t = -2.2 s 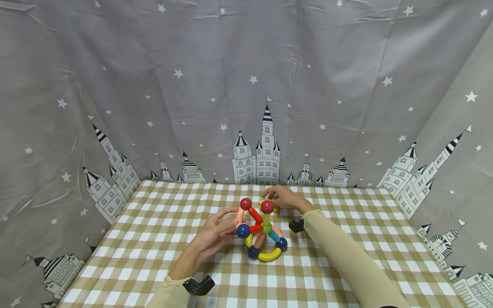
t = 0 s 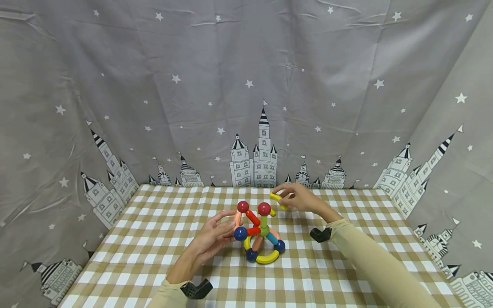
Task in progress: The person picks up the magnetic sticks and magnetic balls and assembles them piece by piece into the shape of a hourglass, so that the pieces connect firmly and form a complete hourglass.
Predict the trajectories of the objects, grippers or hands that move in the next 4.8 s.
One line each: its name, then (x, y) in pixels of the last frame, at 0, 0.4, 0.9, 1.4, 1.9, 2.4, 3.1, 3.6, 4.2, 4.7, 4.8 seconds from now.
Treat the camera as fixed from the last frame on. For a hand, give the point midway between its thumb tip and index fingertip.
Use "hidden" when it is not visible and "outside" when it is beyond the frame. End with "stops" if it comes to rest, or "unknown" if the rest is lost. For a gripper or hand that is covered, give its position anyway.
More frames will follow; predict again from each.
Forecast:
yellow curved magnetic stick: (278, 199) (270, 190) (262, 190) (261, 191) (261, 194) (262, 199) stops
right hand: (266, 198) (258, 189) (250, 190) (250, 190) (251, 192) (251, 196) (252, 198) (252, 198) (254, 193) (258, 201) (259, 202)

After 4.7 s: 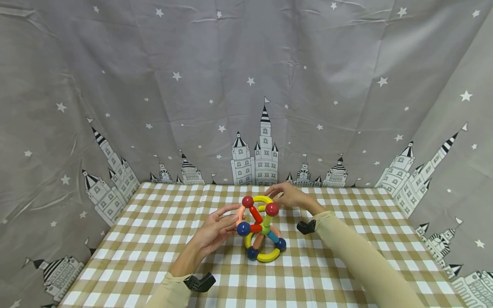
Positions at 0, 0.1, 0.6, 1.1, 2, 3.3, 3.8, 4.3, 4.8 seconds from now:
yellow curved magnetic stick: (264, 208) (264, 208) (264, 208) (266, 209) (280, 208) (294, 216) (290, 224) (286, 225) (282, 228)
right hand: (259, 199) (260, 201) (260, 204) (258, 208) (270, 208) (282, 211) (278, 219) (276, 219) (272, 222)

